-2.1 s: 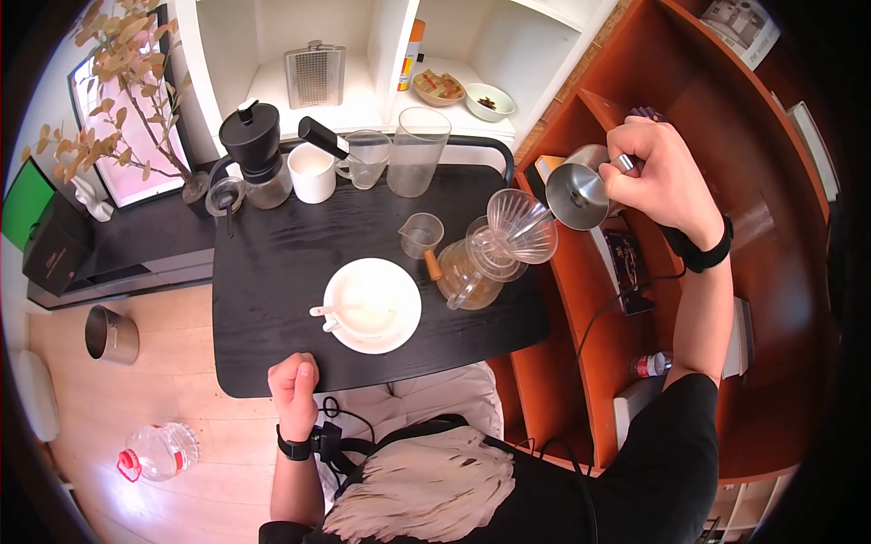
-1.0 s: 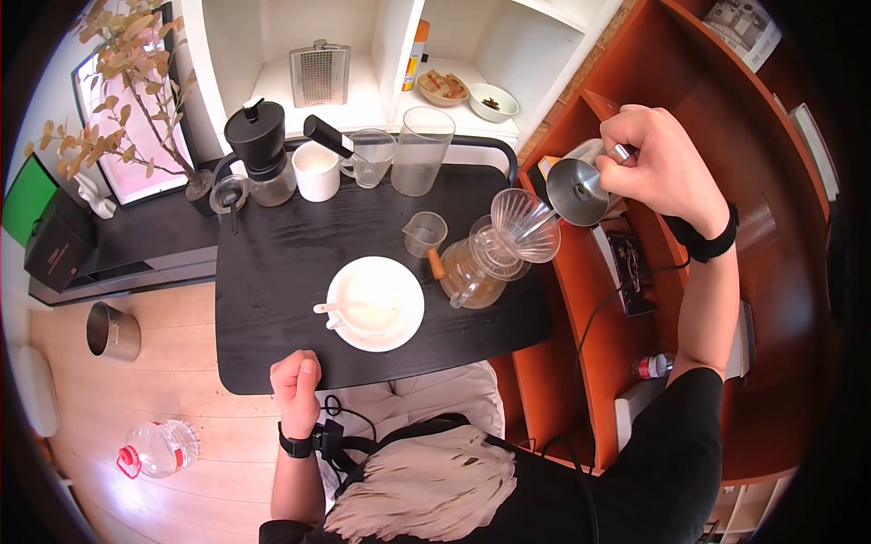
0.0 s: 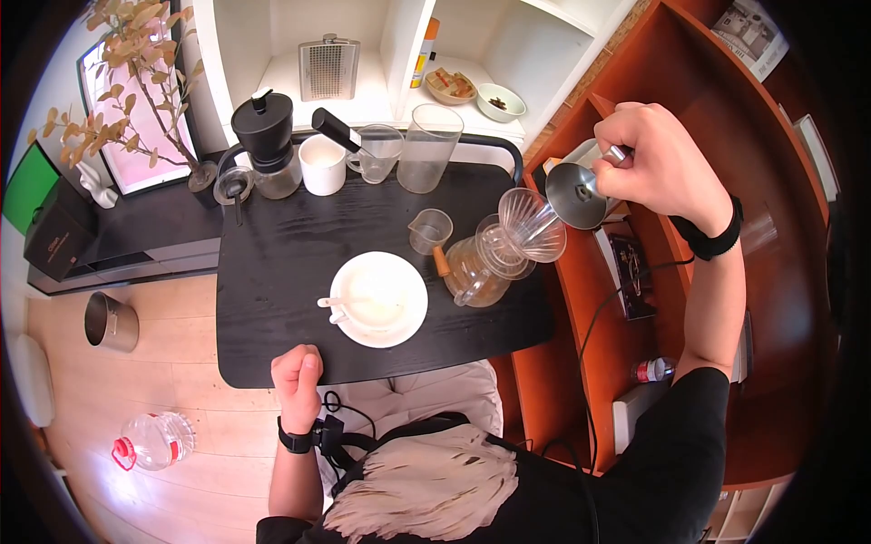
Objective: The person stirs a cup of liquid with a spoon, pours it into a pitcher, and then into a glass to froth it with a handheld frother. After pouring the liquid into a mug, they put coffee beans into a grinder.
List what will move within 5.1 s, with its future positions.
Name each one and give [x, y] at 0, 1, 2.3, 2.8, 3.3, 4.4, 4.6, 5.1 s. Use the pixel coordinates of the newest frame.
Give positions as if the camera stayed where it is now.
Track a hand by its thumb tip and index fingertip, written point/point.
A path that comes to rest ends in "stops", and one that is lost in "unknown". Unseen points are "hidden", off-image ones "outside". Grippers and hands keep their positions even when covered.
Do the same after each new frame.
steel gooseneck kettle: [580, 192] [592, 187] [586, 187] [524, 184] [522, 179] stops
left hand: [313, 353]/[310, 377] [313, 351]/[311, 373] [310, 341]/[304, 371] [306, 337]/[306, 370] [301, 342]/[303, 373] [494, 328]/[499, 310] [494, 325]/[505, 310] [493, 332]/[487, 309]
right hand: [611, 162]/[634, 155] [625, 161]/[650, 157] [624, 186]/[625, 203] [541, 200]/[539, 208] [531, 202]/[522, 205] [517, 313]/[505, 274] [514, 287]/[485, 265] [552, 268]/[540, 296]

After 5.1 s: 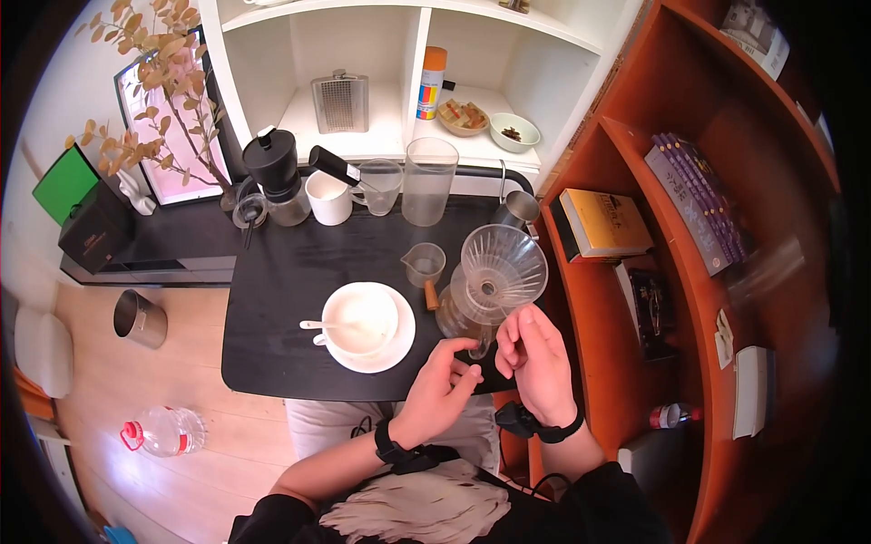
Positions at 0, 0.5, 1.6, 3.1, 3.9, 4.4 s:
clear ribbed cone dripper: [499, 271] [513, 264] [499, 273] [439, 129] [492, 179] [507, 249]
ribbed glass pitcher: [465, 314] [471, 309] [347, 234] [249, 327] [249, 328] [213, 286]
tall clear glass: [429, 182] [429, 182] [429, 182] [429, 182] [464, 239] [472, 298]
left hand: [474, 369]/[471, 345] [483, 372]/[485, 346] [270, 270]/[283, 310] [211, 358]/[224, 382] [212, 356]/[224, 379] [172, 321]/[187, 353]
right hand: [527, 308]/[512, 336] [550, 296]/[538, 324] [523, 294]/[518, 312] [470, 158]/[471, 157] [468, 236]/[497, 188] [493, 322]/[525, 266]

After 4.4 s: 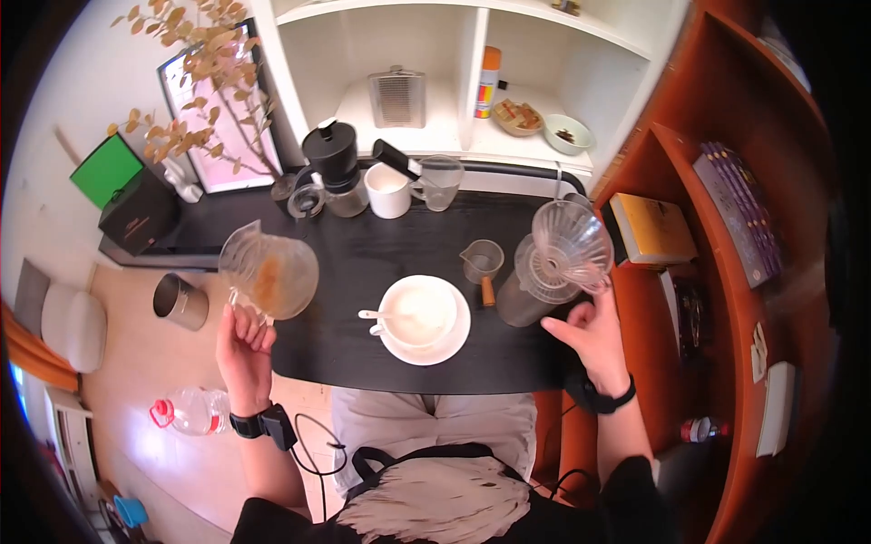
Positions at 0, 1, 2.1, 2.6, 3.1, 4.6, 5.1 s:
ribbed glass pitcher: [269, 272] hidden [448, 189] [548, 187] [604, 178] [592, 175] [599, 191]
right hand: [547, 321]/[579, 268] [573, 346]/[566, 354] [562, 349]/[561, 356] stops

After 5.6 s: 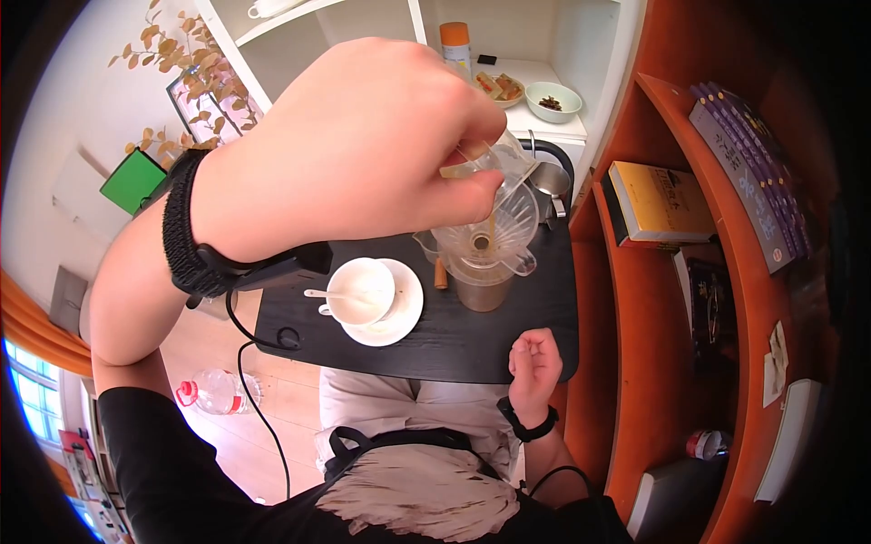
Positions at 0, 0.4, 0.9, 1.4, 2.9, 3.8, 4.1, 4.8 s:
ribbed glass pitcher: [501, 160] [484, 147] [464, 146] [505, 143] [402, 126] [287, 254] [297, 257] [297, 260]
white cup with saucer and spoon: [370, 298] [370, 298] [370, 298] [370, 298] [370, 298] [370, 298] [369, 299] [413, 359]
left hand: [465, 173]/[428, 148] [454, 177]/[425, 154] [440, 204]/[414, 181] [435, 229]/[423, 229] [376, 171]/[351, 175] [257, 266]/[262, 285] [268, 282]/[279, 286] [360, 365]/[375, 342]
right hand: [517, 339]/[519, 346] [518, 340]/[519, 346] [517, 340]/[519, 347] [517, 340]/[519, 347] [512, 334]/[513, 340] [408, 340]/[405, 344] [403, 331]/[397, 342] [451, 387]/[448, 391]

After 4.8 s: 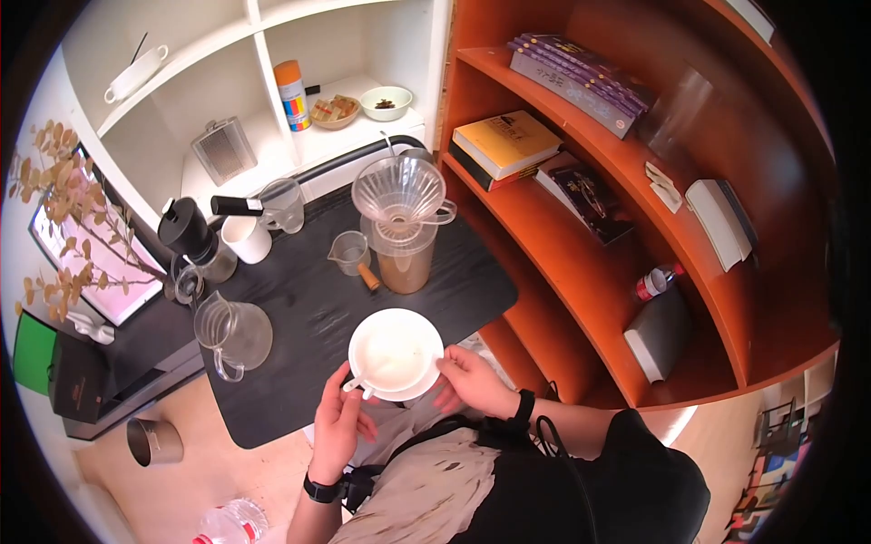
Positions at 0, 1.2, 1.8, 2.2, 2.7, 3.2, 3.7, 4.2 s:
steel gooseneck kettle: [415, 158] [415, 158] [415, 158] [415, 158] [415, 158] [447, 181] [547, 186] [552, 183]
white cup with saucer and spoon: [395, 354] [528, 241] [506, 137] [498, 128] stops
left hand: [352, 392]/[348, 367] [409, 338]/[412, 316] [295, 389]/[309, 387] [309, 385]/[320, 383] [310, 388]/[321, 385] stops
right hand: [436, 361]/[434, 368] [558, 259]/[553, 260] [525, 151]/[519, 155] [516, 145]/[509, 150] [457, 161]/[455, 169] [480, 177]/[480, 188] [569, 197]/[564, 203] [564, 201]/[558, 204]

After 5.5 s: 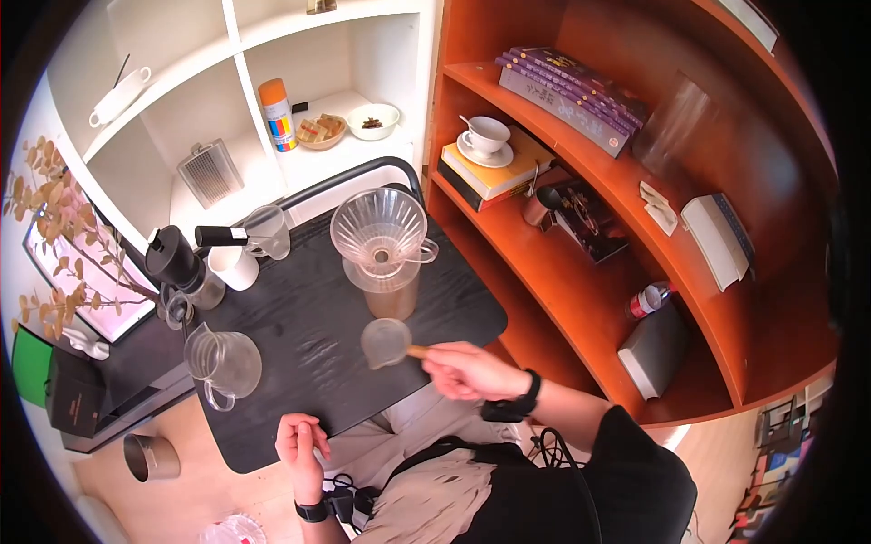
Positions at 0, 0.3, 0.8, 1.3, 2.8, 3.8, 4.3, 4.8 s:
ribbed glass pitcher: [223, 364] [223, 364] [223, 364] [223, 364] [268, 367] [509, 319] [554, 256] [552, 246]
small glass cup with wooden handle: [386, 343] [521, 299] [508, 216] stops
left hand: [301, 421]/[313, 423] [301, 419]/[313, 421] [300, 422]/[312, 423] [227, 453]/[230, 448] [312, 389]/[327, 382] [275, 408]/[291, 415] [276, 414]/[290, 425] [282, 411]/[297, 420]
right hand: [432, 347]/[436, 371] [556, 309]/[554, 333] [519, 223]/[517, 235] [530, 238]/[526, 249] [393, 367]/[382, 354] [569, 305]/[566, 310] [584, 270]/[579, 278] [570, 254]/[571, 251]

